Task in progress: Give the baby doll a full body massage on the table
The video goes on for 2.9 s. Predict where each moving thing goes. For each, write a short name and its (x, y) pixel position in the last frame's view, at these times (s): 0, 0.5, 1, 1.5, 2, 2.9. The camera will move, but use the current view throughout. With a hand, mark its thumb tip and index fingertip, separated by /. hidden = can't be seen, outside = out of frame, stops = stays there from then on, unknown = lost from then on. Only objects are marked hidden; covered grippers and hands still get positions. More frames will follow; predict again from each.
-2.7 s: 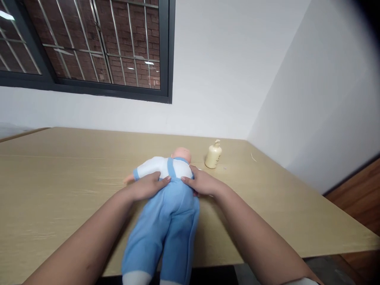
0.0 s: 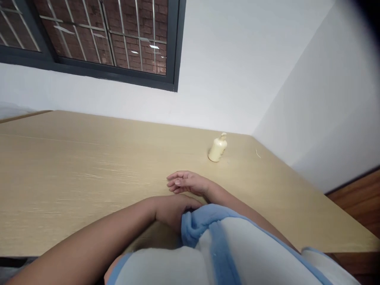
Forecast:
baby doll in blue overalls: (229, 245) (234, 260) stops
left hand: (191, 241)/(206, 223) (194, 238)/(215, 218) stops

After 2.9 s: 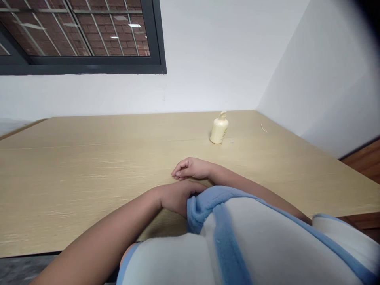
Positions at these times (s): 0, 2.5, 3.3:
baby doll in blue overalls: (243, 234) (244, 232) (241, 225)

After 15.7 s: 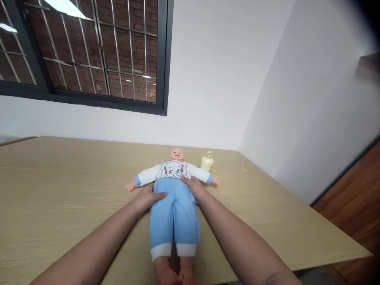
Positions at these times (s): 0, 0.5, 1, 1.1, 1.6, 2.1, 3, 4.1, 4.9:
baby doll in blue overalls: (173, 194) (173, 194) (173, 196) (172, 199) (170, 210) (168, 215) (167, 227) (172, 222) (172, 223)
left hand: (170, 192)/(169, 184) (167, 190)/(160, 181) (163, 183)/(159, 181) (161, 180)/(157, 180) (162, 181)/(161, 182) (163, 182)/(159, 186) (165, 180)/(165, 175) (179, 170)/(177, 169) (173, 173)/(174, 167)
right hand: (182, 177)/(180, 175) (186, 175)/(189, 178) (186, 176)/(187, 176) (186, 174)/(187, 172) (182, 177)/(182, 183) (181, 179)/(186, 184) (178, 174)/(176, 174) (178, 170)/(178, 168) (183, 174)/(182, 168)

